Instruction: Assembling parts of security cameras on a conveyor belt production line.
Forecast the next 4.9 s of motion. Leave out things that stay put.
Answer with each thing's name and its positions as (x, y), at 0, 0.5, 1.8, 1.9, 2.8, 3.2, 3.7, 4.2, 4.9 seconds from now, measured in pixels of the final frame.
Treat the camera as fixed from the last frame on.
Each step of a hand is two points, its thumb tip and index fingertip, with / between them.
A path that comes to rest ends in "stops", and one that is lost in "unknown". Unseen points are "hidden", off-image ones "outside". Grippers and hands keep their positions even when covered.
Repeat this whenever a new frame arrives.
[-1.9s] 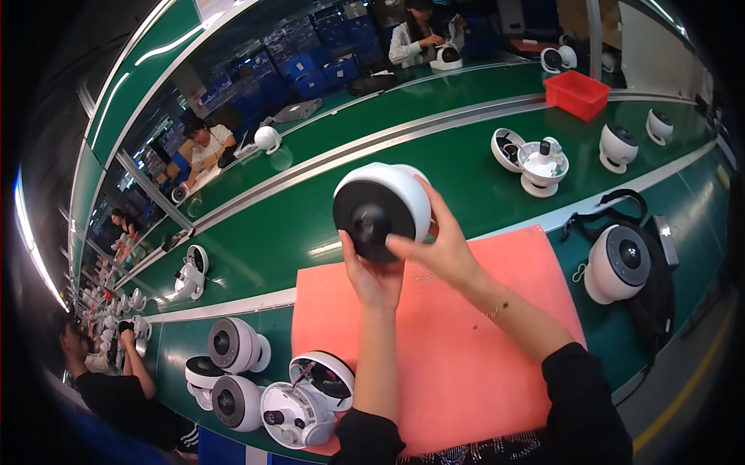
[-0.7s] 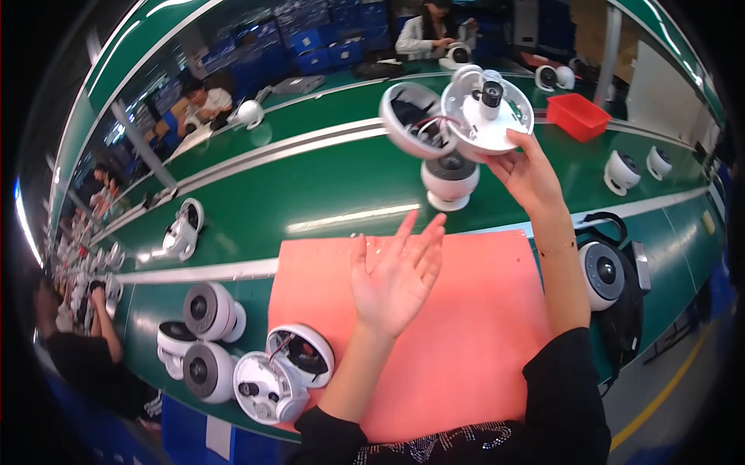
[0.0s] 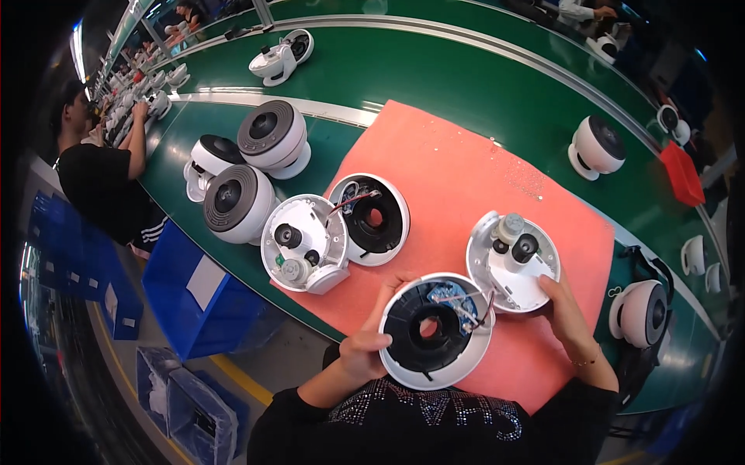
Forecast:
white dome camera with wired black cover: (489, 279) (485, 302) (507, 300) (506, 297) (505, 292) (501, 288) (504, 285) (506, 287) (532, 263)
left hand: (389, 343)/(418, 275) (373, 367)/(412, 299) (469, 336)/(467, 290) (476, 328)/(473, 284) (476, 313)/(436, 301) (472, 309)/(434, 297) (475, 308)/(441, 294) (475, 305)/(433, 301) (497, 322)/(500, 225)
right hand: (539, 279)/(536, 251) (521, 376)/(543, 352) (543, 318)/(548, 287) (539, 320)/(547, 291) (536, 276)/(552, 280) (517, 342)/(497, 286) (524, 320)/(512, 277) (517, 324)/(521, 268) (528, 305)/(553, 227)

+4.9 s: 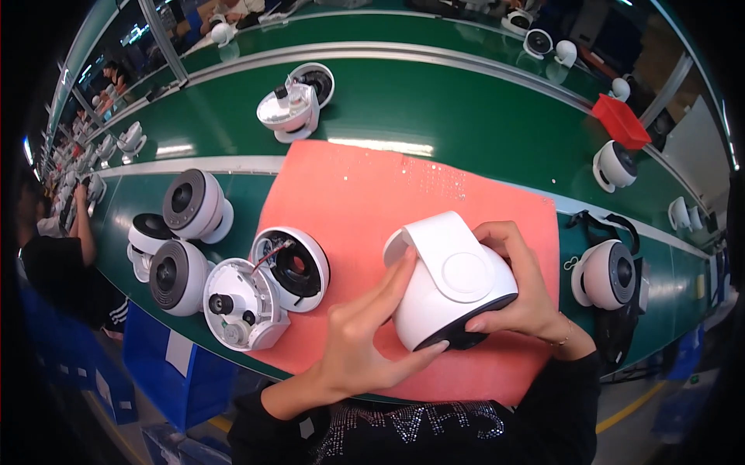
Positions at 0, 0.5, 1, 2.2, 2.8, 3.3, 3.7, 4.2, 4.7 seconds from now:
white dome camera with wired black cover: (452, 282) (462, 161) (522, 104) (559, 138) stops
white dome camera with wired black cover: (292, 105) (292, 105) (292, 105) (486, 141) (474, 271) (492, 309) (475, 320) (466, 319) (465, 314)
left hand: (435, 344)/(410, 251) (335, 243)/(319, 156) (422, 87)/(429, 94) (446, 97)/(438, 101) (486, 211)/(485, 219) (514, 228)/(494, 245) (459, 363)/(455, 282) (445, 325)/(406, 310) (443, 309)/(405, 298)
right hand: (461, 321)/(473, 234) (428, 297)/(487, 105) (526, 104)/(501, 102) (515, 231)/(509, 221) (537, 372)/(541, 363) (532, 340)/(542, 296) (513, 353)/(520, 313) (506, 297)/(516, 310) (510, 286)/(524, 304)

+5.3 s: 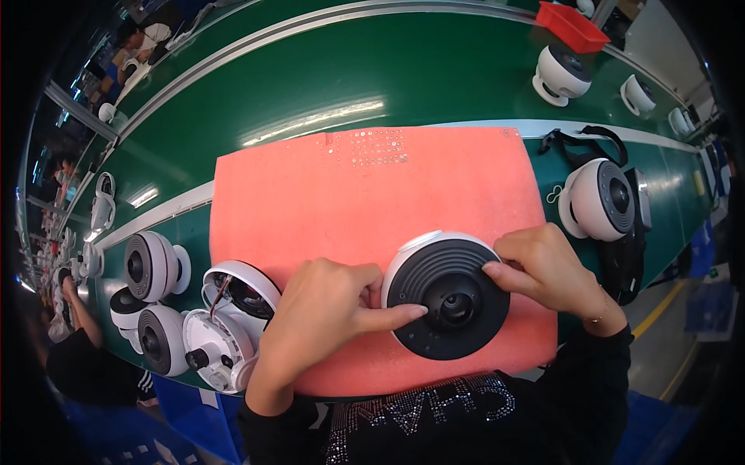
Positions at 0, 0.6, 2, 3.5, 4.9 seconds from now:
white dome camera with wired black cover: (446, 295) (441, 298) (264, 262) (234, 144) (234, 144)
white dome camera with wired black cover: (228, 331) (228, 331) (228, 331) (228, 331) (244, 302)
left hand: (418, 313)/(367, 308) (412, 308)/(362, 300) (262, 325)/(249, 210) unknown
right hand: (484, 271)/(511, 275) (475, 339)/(447, 303) (368, 339)/(333, 129) (328, 114)/(346, 52) (336, 340)/(300, 291)

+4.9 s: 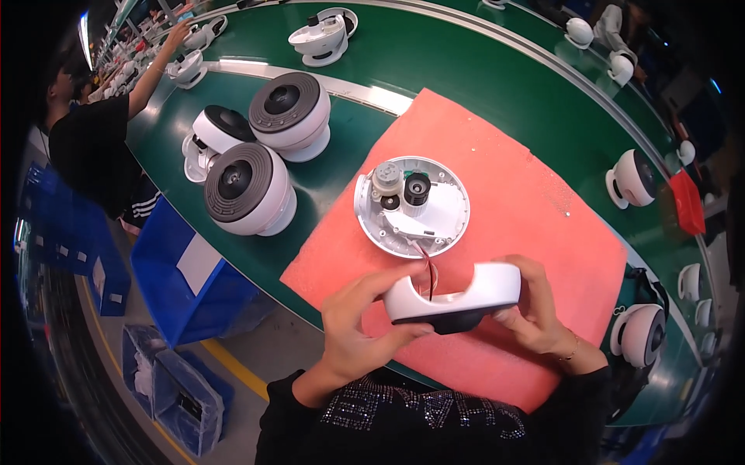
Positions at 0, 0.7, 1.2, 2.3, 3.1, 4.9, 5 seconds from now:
white dome camera with wired black cover: (425, 232) (428, 223) (435, 208) (456, 292) (457, 295) (481, 306) (480, 305)
left hand: (430, 330)/(410, 269) (407, 271)/(405, 242) (395, 229)/(354, 170) (434, 367)/(417, 322) (439, 371)/(421, 330) (455, 358)/(440, 278) (454, 358)/(440, 279)
right hand: (489, 317)/(497, 262) (470, 266)/(472, 201) (502, 215)/(469, 194) (503, 350)/(537, 302) (498, 386)/(522, 310) (522, 360)/(542, 272) (522, 360)/(542, 272)

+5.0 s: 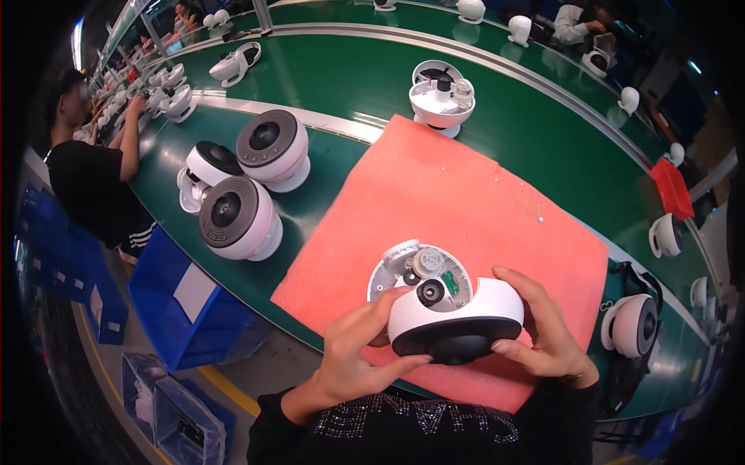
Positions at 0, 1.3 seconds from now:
white dome camera with wired black cover: (442, 305) (424, 295)
left hand: (428, 356)/(407, 285) (389, 337)/(368, 300)
right hand: (490, 353)/(496, 271) (448, 269)/(461, 261)

